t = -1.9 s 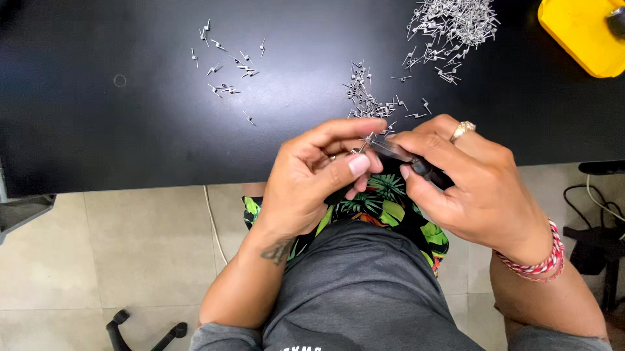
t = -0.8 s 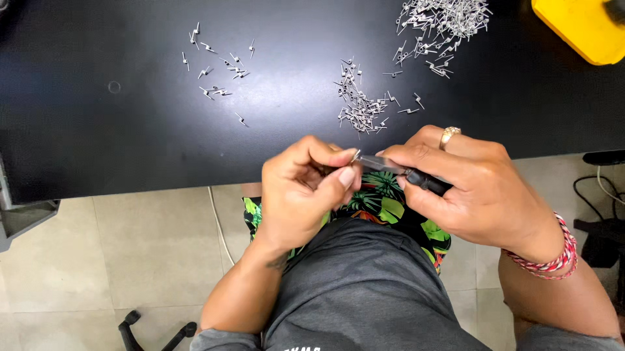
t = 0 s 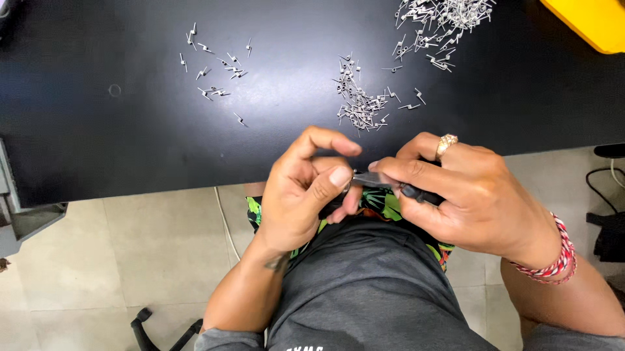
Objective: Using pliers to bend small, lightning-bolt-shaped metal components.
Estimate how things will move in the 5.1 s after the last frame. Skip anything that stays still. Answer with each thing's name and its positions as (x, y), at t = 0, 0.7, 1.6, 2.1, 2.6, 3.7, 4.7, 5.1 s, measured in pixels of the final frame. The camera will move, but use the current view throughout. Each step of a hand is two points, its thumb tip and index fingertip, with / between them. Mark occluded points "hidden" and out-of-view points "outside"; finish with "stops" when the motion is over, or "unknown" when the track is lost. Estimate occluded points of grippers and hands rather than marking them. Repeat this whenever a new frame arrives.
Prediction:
black-handled pliers: (398, 186) (403, 176) (399, 202) (379, 212) (372, 213) (455, 108) (419, 147) (407, 163)
small zigzag metal spring: (351, 179) hidden (321, 228) (309, 233) (319, 229) hidden (225, 46) (225, 46)
small zigzag metal spring: hidden hidden hidden hidden hidden hidden (372, 166) (340, 144)
left hand: (344, 170)/(349, 153) (336, 171)/(331, 151) (317, 227)/(301, 215) (300, 225)/(309, 224) (305, 223)/(313, 223) (207, 134)/(196, 89) (369, 173)/(367, 166) (332, 151)/(335, 148)
right hand: (396, 182)/(379, 175) (408, 171)/(384, 153) (402, 190)/(383, 179) (394, 201)/(363, 192) (388, 197)/(353, 191) (453, 114)/(449, 105) (380, 165)/(398, 149) (399, 162)/(383, 145)

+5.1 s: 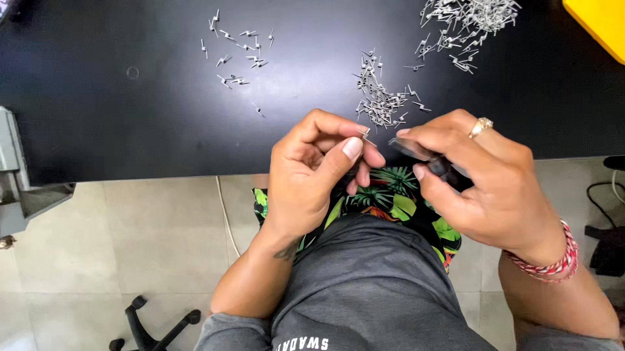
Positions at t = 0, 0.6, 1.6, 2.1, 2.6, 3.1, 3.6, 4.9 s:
black-handled pliers: (430, 159) (415, 160) (413, 166) (410, 164) (409, 166) (412, 171) (413, 175) (409, 219)
small zigzag metal spring: (365, 137) (370, 141) (363, 144) (363, 145) (361, 144) (367, 148) (366, 160) (354, 232)
left hand: (357, 143)/(359, 140) (364, 150)/(373, 128) (362, 157)/(358, 144) (364, 158)/(359, 147) (361, 153)/(355, 142) (365, 158)/(361, 152) (358, 163)/(359, 162) (352, 223)/(351, 216)
right hand: (422, 158)/(407, 140) (419, 161)/(396, 138) (422, 169)/(397, 147) (416, 168)/(393, 143) (414, 170)/(393, 148) (416, 174)/(395, 152) (413, 175)/(392, 161) (412, 205)/(392, 197)

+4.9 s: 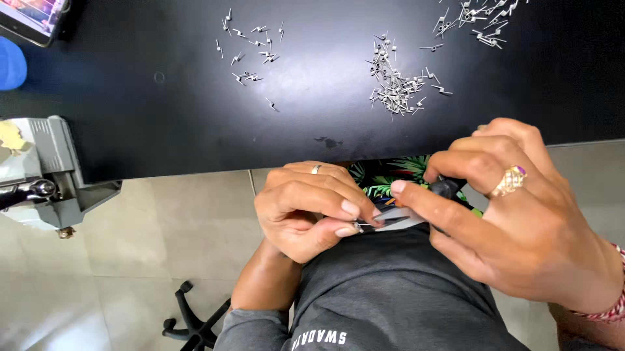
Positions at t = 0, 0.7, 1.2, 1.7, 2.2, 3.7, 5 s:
black-handled pliers: (420, 213) (419, 228) (408, 225) (406, 214) (462, 107) (459, 126) (418, 150)
black ribbed holder tool: hidden hidden hidden hidden hidden (350, 159) (335, 156)
small zigzag metal spring: (358, 226) (352, 249) (346, 243) (349, 231) hidden hidden hidden
small zigzag metal spring: (441, 90) (441, 90) (441, 90) (441, 90) hidden (395, 136) (363, 135)
left hand: (353, 218)/(352, 211) (345, 248)/(347, 235) (343, 243)/(334, 231) (332, 230)/(348, 224) (245, 90)/(238, 101) (383, 144)/(388, 133) (364, 144)/(355, 127)
right hand: (425, 197)/(400, 190) (436, 202)/(404, 199) (419, 203)/(393, 195) (418, 200)/(403, 190) (463, 98)/(448, 99) (434, 141)/(433, 112) (424, 158)/(400, 130)

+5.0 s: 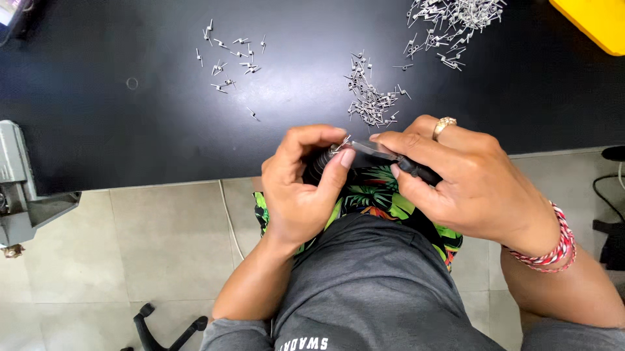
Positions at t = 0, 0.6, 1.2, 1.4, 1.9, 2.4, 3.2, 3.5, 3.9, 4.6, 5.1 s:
black-handled pliers: (395, 158) (398, 168) (397, 171) (407, 168) (392, 177) (443, 139) (413, 84) (431, 128) (427, 133) (394, 152) (392, 164)
black ribbed holder tool: (318, 164) (321, 183) (335, 186) hidden hidden hidden (305, 152) (342, 169) (339, 172) (335, 181) (329, 179)
small zigzag metal spring: (343, 144) (351, 151) (351, 158) (343, 155) (348, 173) (293, 173) hidden hidden hidden hidden hidden
small zigzag metal spring: (403, 92) (403, 92) (403, 92) (403, 92) (403, 92) (403, 92) (390, 135) (385, 152) (381, 155) (347, 139) (347, 146)
left hand: (346, 152)/(338, 136) (347, 166)/(344, 159) (342, 161)/(344, 158) (340, 160)/(334, 137) (342, 175)/(340, 171) (287, 172)/(279, 163) (321, 148)/(323, 127) (372, 162)/(374, 152) (372, 162)/(372, 158) (340, 147)/(340, 142) (337, 144)/(339, 149)
right hand: (401, 165)/(379, 140) (399, 173)/(381, 149) (392, 176)/(378, 153) (409, 168)/(384, 145) (403, 170)/(375, 154) (441, 144)/(435, 132) (420, 89)/(409, 77) (394, 146)/(409, 133) (390, 153)/(410, 143) (400, 153)/(379, 133) (399, 166)/(374, 146)

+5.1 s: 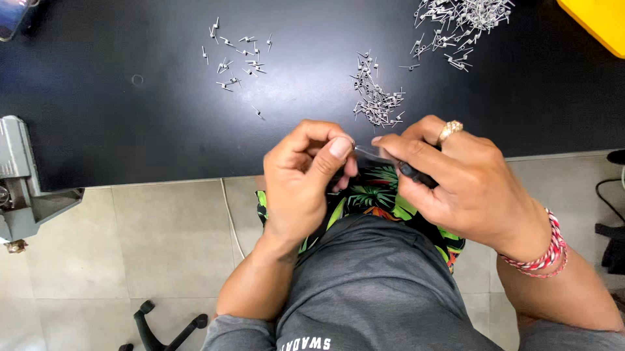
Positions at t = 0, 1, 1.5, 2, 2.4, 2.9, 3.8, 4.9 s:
black-handled pliers: (398, 164) (415, 161) (423, 70) (438, 110) (430, 125) (403, 150) (395, 156) (402, 161)
black ribbed holder tool: (335, 177) (329, 184) (335, 174) (341, 165) (348, 166) (324, 174) (315, 164) (336, 186)
small zigzag metal spring: hidden hidden hidden (384, 138) (382, 143) (339, 133) (341, 141) (350, 149)
left hand: (344, 143)/(346, 148) (336, 158)/(338, 152) (237, 128)/(217, 88) (371, 149)/(369, 116) (374, 154)/(369, 124) (331, 140)/(335, 135) (348, 148)/(336, 137) (343, 155)/(347, 153)
right hand: (405, 165)/(380, 146) (423, 166)/(401, 146) (436, 84)/(418, 60) (394, 133)/(419, 116) (389, 141)/(406, 122) (398, 153)/(380, 135) (402, 163)/(380, 140) (409, 162)/(387, 142)

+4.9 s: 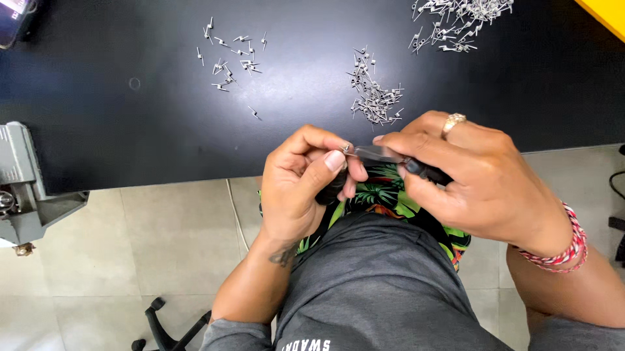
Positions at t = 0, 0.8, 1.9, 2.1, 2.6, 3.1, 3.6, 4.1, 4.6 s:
black-handled pliers: (400, 160) (397, 183) (450, 143) (450, 103) (396, 129) (454, 137) (429, 155) (398, 153) (401, 158)
black ribbed holder tool: (332, 187) (305, 187) (244, 199) (252, 180) (266, 146) (362, 172) (338, 175) (332, 181) (320, 162)
small zigzag metal spring: (347, 149) (348, 181) (278, 190) (220, 110) hidden hidden hidden hidden hidden
small zigzag metal spring: hidden hidden hidden hidden hidden (401, 154) (352, 135) (352, 139) (347, 138)
left hand: (339, 156)/(343, 153) (341, 183)/(341, 180) (279, 194)/(263, 177) (196, 109)/(176, 106) (279, 139)/(280, 126) (388, 165)/(388, 139) (346, 142)/(346, 138) (341, 147)/(345, 142) (351, 152)/(348, 131)
right hand: (408, 161)/(384, 141) (407, 179)/(379, 166) (447, 145)/(440, 131) (439, 107)/(438, 97) (419, 116)/(387, 122) (412, 156)/(429, 139) (416, 157)/(403, 140) (394, 153)/(377, 135) (409, 163)/(384, 140)

